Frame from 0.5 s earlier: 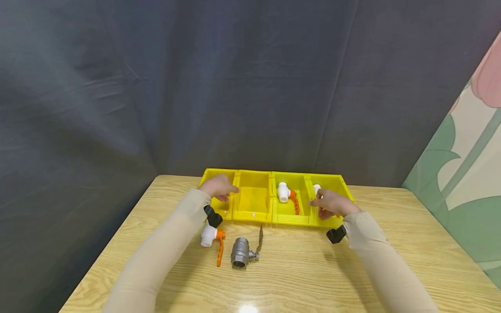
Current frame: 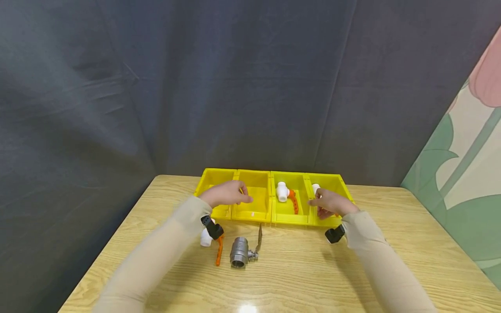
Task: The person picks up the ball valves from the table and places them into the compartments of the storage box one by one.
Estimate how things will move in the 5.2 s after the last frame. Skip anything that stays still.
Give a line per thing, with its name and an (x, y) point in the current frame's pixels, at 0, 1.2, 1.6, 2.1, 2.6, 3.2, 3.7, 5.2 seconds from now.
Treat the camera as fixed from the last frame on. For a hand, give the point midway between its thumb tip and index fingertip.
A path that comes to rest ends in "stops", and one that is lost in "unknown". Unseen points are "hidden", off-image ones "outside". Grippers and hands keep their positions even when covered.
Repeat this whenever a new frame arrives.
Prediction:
gray metal ball valve: (242, 252) (242, 252) (242, 252) (241, 255) (241, 255) (241, 255) (240, 242) hidden
left hand: (254, 202) (258, 253) (258, 256) (257, 259) (257, 259) (255, 259) (253, 245) unknown

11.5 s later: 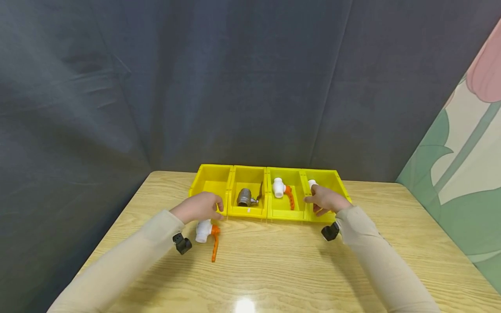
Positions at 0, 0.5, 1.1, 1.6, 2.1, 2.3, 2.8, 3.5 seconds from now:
left hand: (228, 217) (222, 221) (221, 226) (220, 232) stops

